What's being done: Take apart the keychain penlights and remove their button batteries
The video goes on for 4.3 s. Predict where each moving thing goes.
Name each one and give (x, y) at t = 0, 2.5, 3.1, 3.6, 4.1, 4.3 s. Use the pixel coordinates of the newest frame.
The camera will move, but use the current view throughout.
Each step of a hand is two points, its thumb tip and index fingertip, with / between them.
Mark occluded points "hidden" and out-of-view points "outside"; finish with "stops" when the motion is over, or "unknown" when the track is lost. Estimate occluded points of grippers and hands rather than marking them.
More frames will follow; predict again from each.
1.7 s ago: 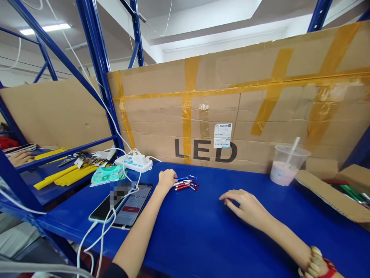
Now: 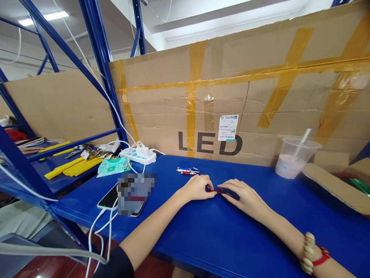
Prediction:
red keychain penlight: (215, 191) (227, 189) (227, 189) (227, 189) (221, 182) (220, 183)

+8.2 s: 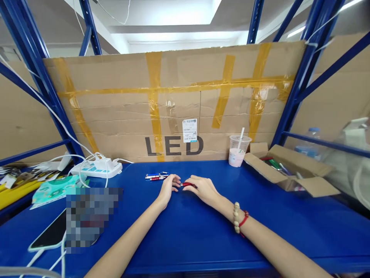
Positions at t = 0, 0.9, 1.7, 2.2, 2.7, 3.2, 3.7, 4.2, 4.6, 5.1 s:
red keychain penlight: (188, 185) (211, 170) (215, 172) stops
red keychain penlight: (157, 178) (157, 179) (186, 187) (187, 186) (190, 186) (193, 183) (192, 183) (192, 183) (192, 183) (189, 186)
left hand: (176, 175)/(180, 179) (153, 179)/(155, 175) (185, 189)/(184, 187) (177, 179)/(179, 176) (175, 173)/(183, 177) (172, 174)/(179, 177) (170, 172)/(177, 175) stops
right hand: (184, 187)/(185, 186) (212, 169)/(212, 158) (186, 191)/(187, 188) (185, 186)/(185, 188) (185, 186)/(184, 189) (185, 185)/(185, 186) (186, 184)/(184, 184) (186, 184)/(183, 183) (185, 184)/(183, 185) (184, 190)/(180, 187)

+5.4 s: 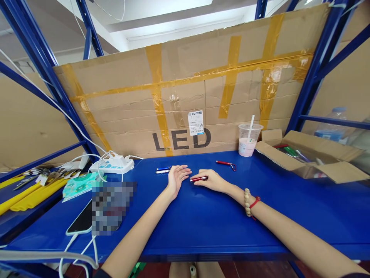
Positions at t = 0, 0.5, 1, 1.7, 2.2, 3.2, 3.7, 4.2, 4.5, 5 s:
red keychain penlight: (199, 178) (203, 174) (219, 165) (226, 165) (221, 163) stops
silver keychain penlight: (162, 171) (162, 171) (170, 173) (192, 180) (194, 180) (196, 181) stops
left hand: (178, 165)/(187, 166) (175, 171)/(179, 166) (168, 174)/(170, 173) (196, 181)/(199, 180) stops
right hand: (194, 183)/(191, 180) (199, 174)/(196, 173) (226, 166)/(219, 163) (206, 170)/(202, 168) (226, 164)/(221, 165) (227, 163)/(223, 164) (209, 162)/(206, 160) (222, 163)/(221, 164) stops

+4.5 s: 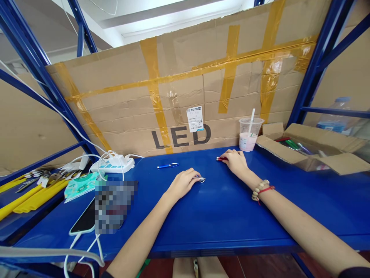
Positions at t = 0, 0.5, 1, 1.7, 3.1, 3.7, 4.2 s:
silver keychain penlight: (198, 178) (198, 179) (194, 177) (190, 175) (196, 172) (199, 174) (202, 174)
left hand: (200, 178)/(202, 178) (200, 178)/(201, 179) (198, 178)/(199, 177) (190, 177)/(192, 174) (193, 170)/(192, 174) (191, 169)/(190, 172) (194, 171)/(194, 172)
right hand: (223, 158)/(221, 159) (224, 159)/(222, 160) (212, 161)/(211, 159) (204, 173)/(200, 169) (196, 173)/(192, 170) (196, 178)/(193, 176) (196, 178)/(194, 175)

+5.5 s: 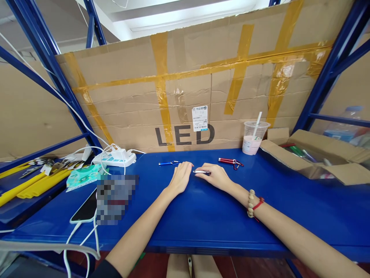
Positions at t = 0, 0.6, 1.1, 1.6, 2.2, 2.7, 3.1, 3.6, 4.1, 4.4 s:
silver keychain penlight: (201, 172) (201, 171) (202, 171) (202, 171) (201, 173) (201, 171) (202, 173) (202, 172) (212, 168) (220, 164)
left hand: (190, 164)/(194, 169) (191, 165)/(192, 168) (189, 163)/(190, 167) (184, 159)/(192, 166) (177, 160)/(188, 162) (179, 161)/(190, 163) (179, 161)/(189, 164) (179, 160)/(189, 164) (187, 163)/(191, 169) (187, 167)/(187, 170)
right hand: (196, 174)/(194, 173) (197, 174)/(194, 171) (197, 172)/(195, 171) (197, 173)/(194, 172) (196, 176)/(193, 173) (197, 174)/(194, 172) (197, 174)/(193, 172) (197, 173)/(194, 172) (209, 169)/(207, 168) (222, 165)/(219, 163)

